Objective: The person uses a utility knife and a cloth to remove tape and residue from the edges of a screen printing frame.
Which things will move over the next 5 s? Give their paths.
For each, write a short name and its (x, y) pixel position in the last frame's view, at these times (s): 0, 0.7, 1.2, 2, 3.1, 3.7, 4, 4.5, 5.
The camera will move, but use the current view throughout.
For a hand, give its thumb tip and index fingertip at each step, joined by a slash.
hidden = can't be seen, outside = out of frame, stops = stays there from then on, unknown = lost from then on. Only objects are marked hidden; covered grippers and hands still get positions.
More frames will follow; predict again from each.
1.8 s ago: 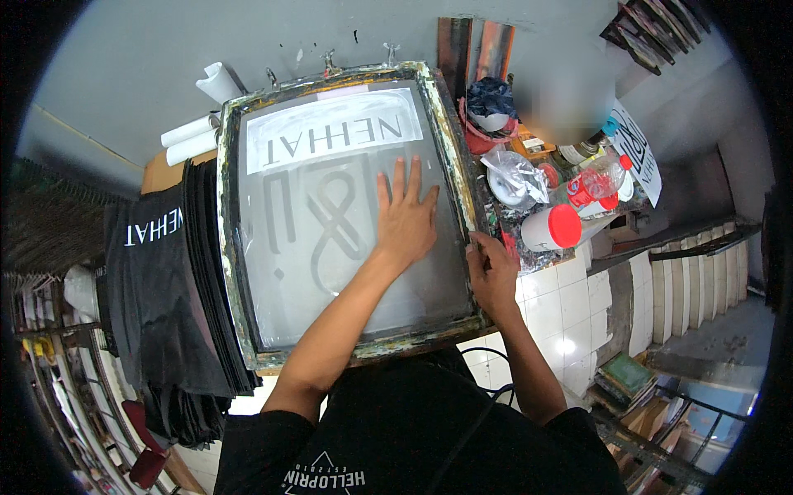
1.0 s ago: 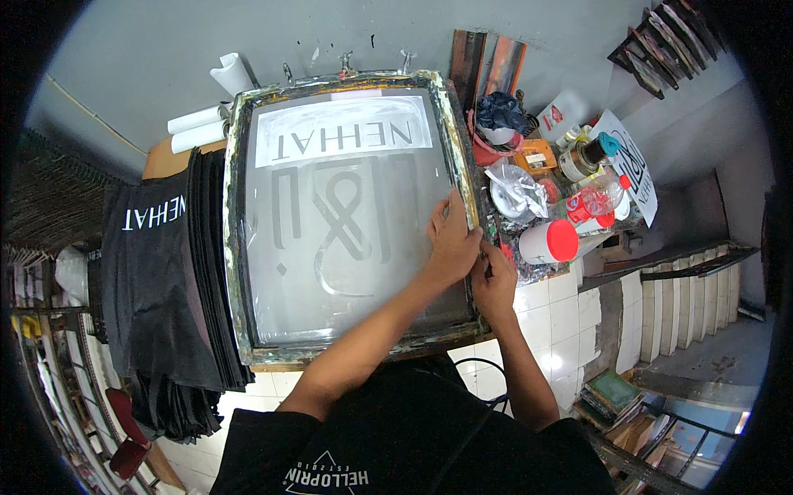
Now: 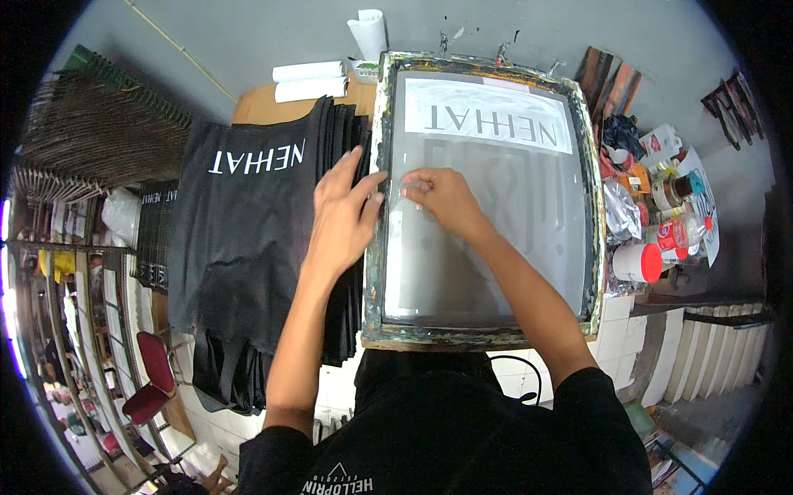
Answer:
small piece of clear tape: (401, 192) (397, 198) (395, 202) (393, 204) (393, 197) (394, 200) (391, 206) (391, 196) (385, 196)
left hand: (376, 199)/(380, 176) (388, 197)/(387, 192) (384, 202)/(384, 196) (383, 203)/(383, 197) (383, 200)/(383, 192) (384, 198)/(382, 194) stops
right hand: (408, 192)/(409, 186) (410, 195)/(398, 197) (410, 197)/(402, 204) (402, 209)/(398, 207) (404, 196)/(398, 193) (404, 200)/(406, 194) (426, 175)/(429, 169) (399, 193)/(394, 184) (438, 175)/(440, 172)

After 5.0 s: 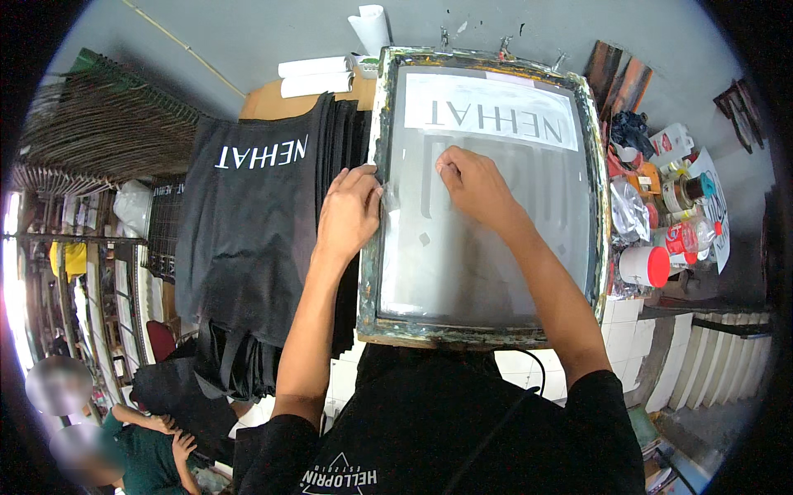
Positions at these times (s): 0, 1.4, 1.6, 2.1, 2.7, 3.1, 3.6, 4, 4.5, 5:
small piece of clear tape: (385, 193) (390, 201) (390, 202) (394, 208) (386, 221) (387, 226) (390, 206) (395, 200) (397, 197) (404, 193)
left hand: (378, 191)/(376, 188) (380, 198)/(379, 195) (379, 198)/(379, 193) (375, 206)/(374, 201) (372, 223)/(373, 215) (371, 232)/(372, 223) (379, 207)/(376, 204) (380, 198)/(377, 198) stops
right hand: (438, 173)/(441, 170) (399, 200)/(401, 199) (400, 200)/(403, 200) (397, 213)/(397, 200) (398, 225)/(398, 219) (397, 234)/(403, 226) (400, 211)/(403, 209) (400, 202)/(401, 194) (408, 192)/(408, 190) (422, 190)/(419, 190)

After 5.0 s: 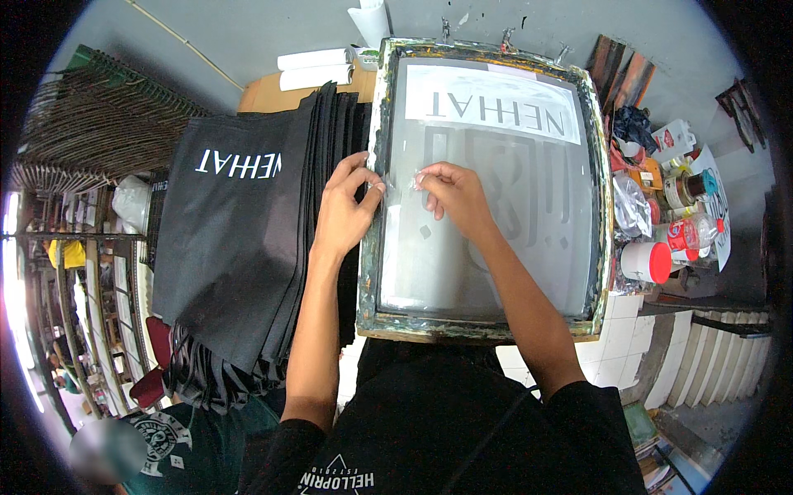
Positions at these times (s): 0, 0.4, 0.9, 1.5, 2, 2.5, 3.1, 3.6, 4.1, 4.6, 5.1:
small piece of clear tape: (404, 183) (397, 181) (401, 179) (395, 178) (402, 189) (400, 191) (402, 187) (396, 192) (403, 185) (400, 183) (470, 172)
left hand: (379, 187)/(377, 184) (383, 183)/(380, 177) (384, 181)/(384, 176) (384, 178)/(390, 167) (390, 196)/(387, 192) (390, 201)/(385, 197) (392, 193)/(388, 189) (384, 194)/(378, 188) (391, 190)/(388, 187) (390, 189)/(386, 183) (390, 238)/(385, 230)
right hand: (422, 181)/(419, 180) (404, 196)/(410, 169) (413, 184)/(426, 149) (405, 183)/(420, 143) (412, 190)/(426, 151) (413, 185)/(426, 148) (412, 185)/(428, 147) (411, 185)/(428, 144) (413, 183)/(438, 136) (408, 176)/(423, 129) (472, 174)/(506, 124)

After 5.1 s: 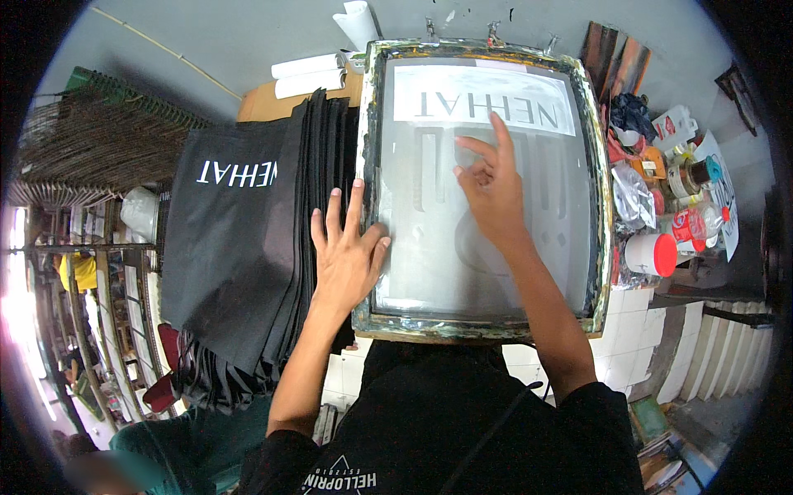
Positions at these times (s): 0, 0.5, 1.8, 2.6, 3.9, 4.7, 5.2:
small piece of clear tape: (458, 171) (502, 222) (556, 273) (539, 286) hidden hidden hidden
left hand: (382, 241)/(377, 232) (378, 218)/(375, 202) (545, 263)/(551, 270) (530, 276)/(539, 275) (575, 281)/(580, 277) (457, 301)/(462, 293) (457, 295)/(466, 288)
right hand: (460, 173)/(493, 120) (505, 217)/(537, 170) (568, 278)/(565, 265) (547, 303)/(555, 291) (652, 211)/(652, 210) (638, 189)/(632, 186) (639, 189)/(633, 188)

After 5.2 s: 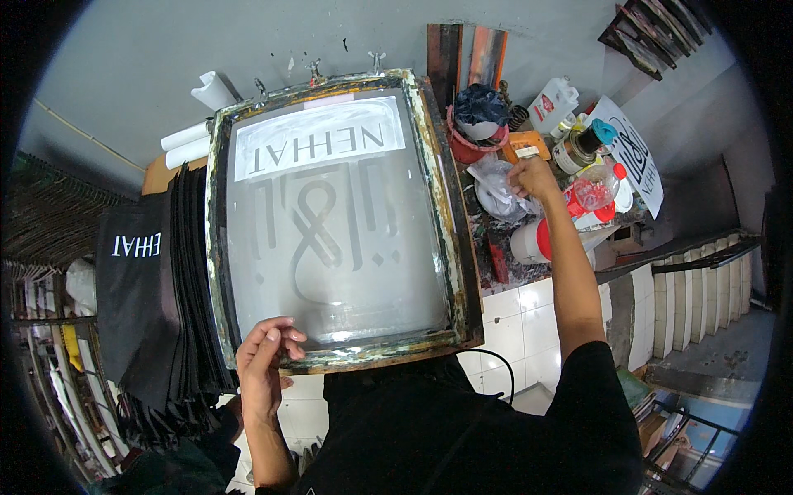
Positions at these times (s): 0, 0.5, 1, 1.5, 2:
dark blue cloth: (481, 104) (481, 104) (481, 104) (468, 105) (548, 109)
left hand: (275, 329)/(292, 321) (277, 331)/(294, 324) (281, 329)/(296, 322) (282, 326)/(296, 322) (296, 300)/(311, 298)
right hand: (517, 179)/(510, 180) (515, 180)/(511, 177) (493, 128)/(513, 97) (472, 110)/(474, 85) (551, 111)/(558, 97)

